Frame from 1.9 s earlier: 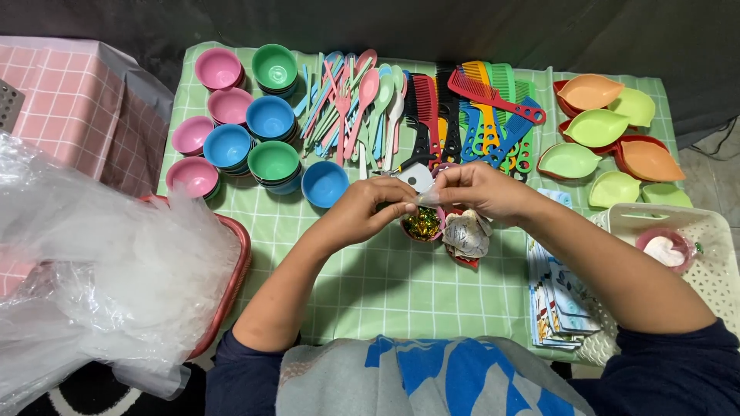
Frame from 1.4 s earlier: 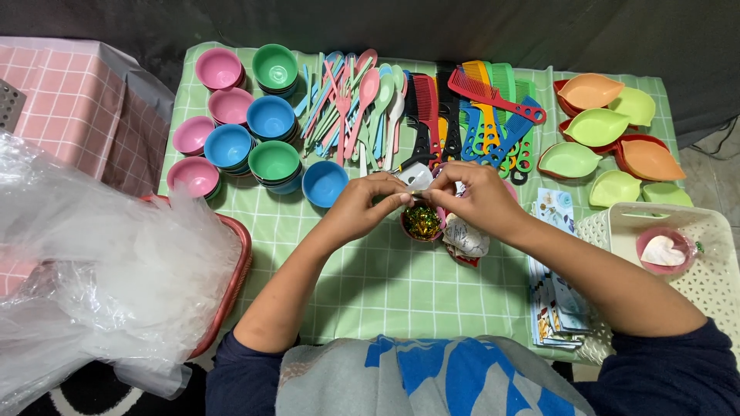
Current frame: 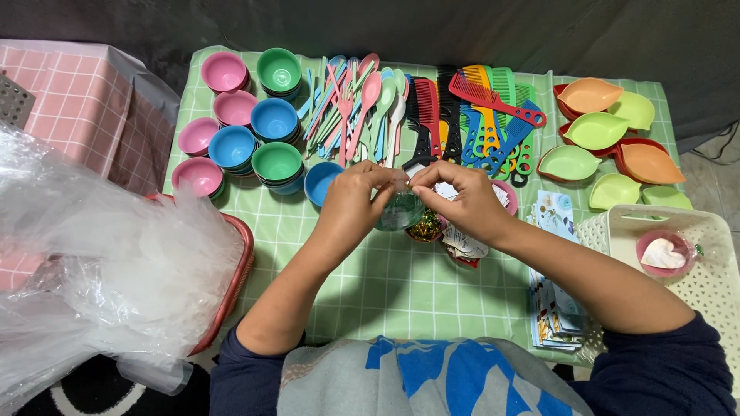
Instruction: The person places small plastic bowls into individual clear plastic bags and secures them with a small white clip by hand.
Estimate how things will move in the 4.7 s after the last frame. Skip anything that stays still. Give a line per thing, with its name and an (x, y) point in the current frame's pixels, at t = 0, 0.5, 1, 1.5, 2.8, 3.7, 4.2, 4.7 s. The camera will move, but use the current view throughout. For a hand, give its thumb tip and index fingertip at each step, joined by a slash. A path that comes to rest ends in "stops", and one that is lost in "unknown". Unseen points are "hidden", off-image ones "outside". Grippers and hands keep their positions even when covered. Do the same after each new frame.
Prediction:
green bowl in clear bag: (398, 209) (403, 205) (400, 200) (407, 206) (412, 213) (411, 212) (390, 180) (391, 167)
left hand: (398, 187)/(401, 186) (402, 185)/(413, 184) (404, 186)/(395, 176) (417, 196)/(402, 185) (415, 196)/(420, 193) (422, 201)/(406, 179) (402, 166)/(389, 136) (394, 147)/(379, 123)
right hand: (417, 189)/(413, 189) (421, 187)/(419, 186) (421, 189)/(419, 176) (420, 182)/(415, 179) (419, 189)/(413, 188) (419, 178)/(419, 172) (376, 142)/(378, 141) (402, 139)/(397, 127)

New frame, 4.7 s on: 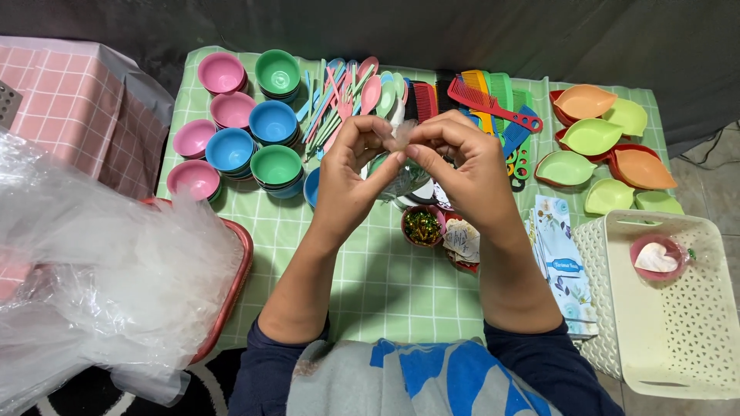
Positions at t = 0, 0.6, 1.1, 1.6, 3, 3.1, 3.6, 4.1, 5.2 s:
green bowl in clear bag: (399, 174) (403, 176) (403, 177) (413, 190) (406, 190) (404, 192) (412, 186) (414, 183) (407, 194)
left hand: (402, 154)/(387, 131) (406, 148)/(398, 138) (407, 153)/(399, 144) (430, 175)/(424, 168) (423, 185)/(419, 185) (424, 187)/(422, 184) (429, 179)/(424, 152) (414, 170)/(405, 141) (415, 178)/(420, 171)
right hand: (410, 146)/(405, 134) (418, 149)/(412, 154) (418, 150)/(411, 157) (433, 153)/(430, 149) (411, 168)/(415, 158) (420, 165)/(421, 155) (432, 155)/(437, 146) (433, 155)/(430, 145) (415, 156)/(420, 150)

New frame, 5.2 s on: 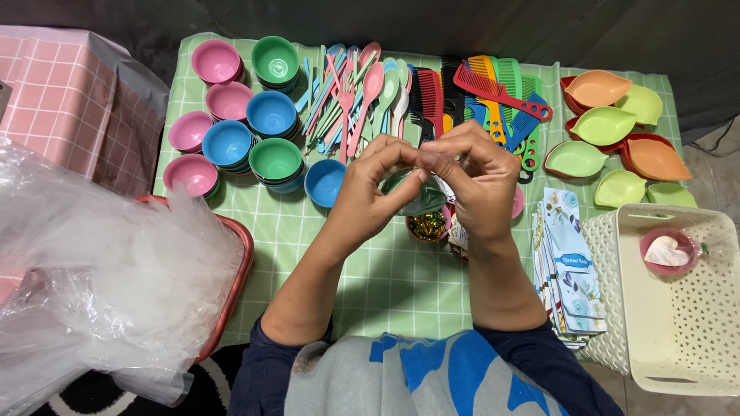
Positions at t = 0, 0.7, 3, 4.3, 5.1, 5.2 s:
green bowl in clear bag: (414, 192) (404, 169) (717, 265) (649, 252) stops
left hand: (423, 175)/(427, 167) (404, 154)/(397, 124) (325, 201)/(301, 182) (322, 217)/(333, 207) (210, 233)/(198, 227) (201, 228)/(200, 231)
right hand: (422, 151)/(428, 145) (420, 155)/(410, 133) outside unknown

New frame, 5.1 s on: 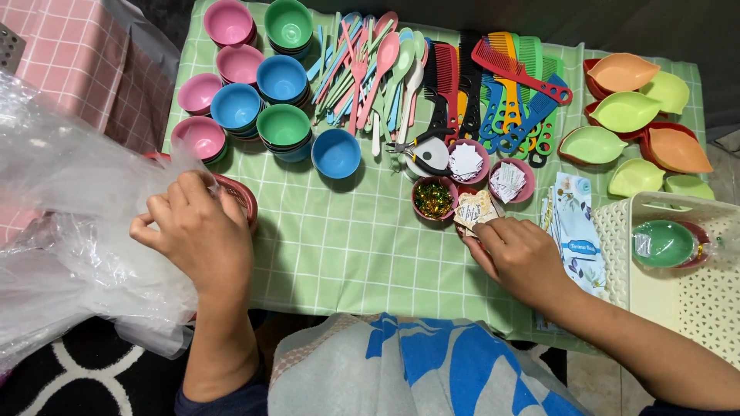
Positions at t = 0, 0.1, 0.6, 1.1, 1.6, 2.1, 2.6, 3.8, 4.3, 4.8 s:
small blue plastic bowl: (335, 153) (335, 153) (335, 153) (335, 154) (365, 114) (420, 168) (430, 172) (566, 53) (534, 66) (476, 97)
clear plastic bag: hidden hidden (191, 155) (291, 147) (320, 151) (397, 116) (415, 104) (458, 123) (451, 124) (442, 162)
left hand: (216, 195)/(204, 187) (207, 189)/(206, 191) (192, 191)/(188, 187) (232, 149)/(218, 152) (278, 136)/(283, 138) (351, 86)/(361, 87) (429, 74)/(414, 61) (438, 138)/(440, 140) (434, 137)/(437, 138) (435, 140)/(453, 127)
right hand: (469, 238)/(480, 235) (461, 239)/(477, 239) (372, 154)/(384, 154) (351, 139)/(353, 136) (386, 102)/(387, 101) (420, 143)/(421, 137) (433, 144)/(435, 142) (615, 72)/(619, 89) (584, 76)/(590, 91) (513, 81)/(519, 85)

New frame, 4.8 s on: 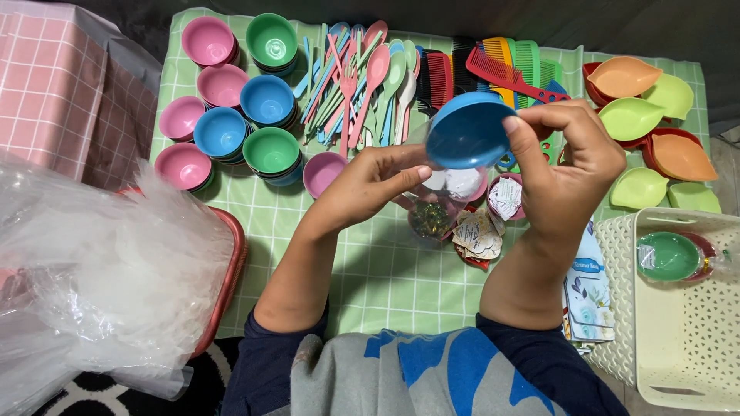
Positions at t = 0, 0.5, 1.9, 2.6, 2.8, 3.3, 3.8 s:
small blue plastic bowl: (472, 132) (455, 153) (431, 161) (420, 176) (414, 185) (431, 159) (412, 186)
clear plastic bag: (437, 194) (435, 201) (416, 207) (409, 211) (408, 213) (426, 177) (403, 205)
left hand: (429, 174)/(448, 155) (435, 179)/(451, 138) (413, 148)/(434, 132) (404, 125)/(439, 108) (407, 126)/(441, 105) (414, 179)/(423, 136) (391, 189)/(408, 161)
right hand: (511, 112)/(518, 116) (479, 127)/(479, 117) (457, 129)/(466, 127) (433, 141)/(442, 136) (423, 161)/(429, 140) (441, 124)/(452, 126) (418, 157)/(419, 147)

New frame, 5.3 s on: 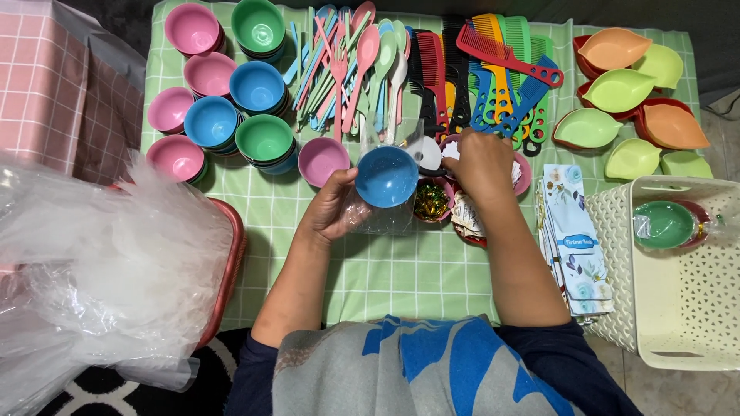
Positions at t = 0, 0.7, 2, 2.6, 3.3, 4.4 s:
small blue plastic bowl: (386, 177) (389, 178) (394, 180) (393, 178) (396, 165) (413, 155)
clear plastic bag: (385, 185) (388, 187) (390, 189) (390, 185) (396, 158) (410, 139)
small white paper label: hidden (471, 115) (396, 177) (392, 173) (396, 162) (406, 161)
left hand: (352, 170)/(383, 162) (357, 169)/(387, 161) (366, 166)/(394, 162) (368, 167)/(386, 140) (378, 133)/(384, 125) (403, 189)/(400, 129)
right hand: (448, 164)/(462, 157) (487, 115)/(481, 112) (404, 150)/(401, 145) (407, 143)/(410, 148) (418, 119)/(412, 121) (433, 103)/(430, 107)

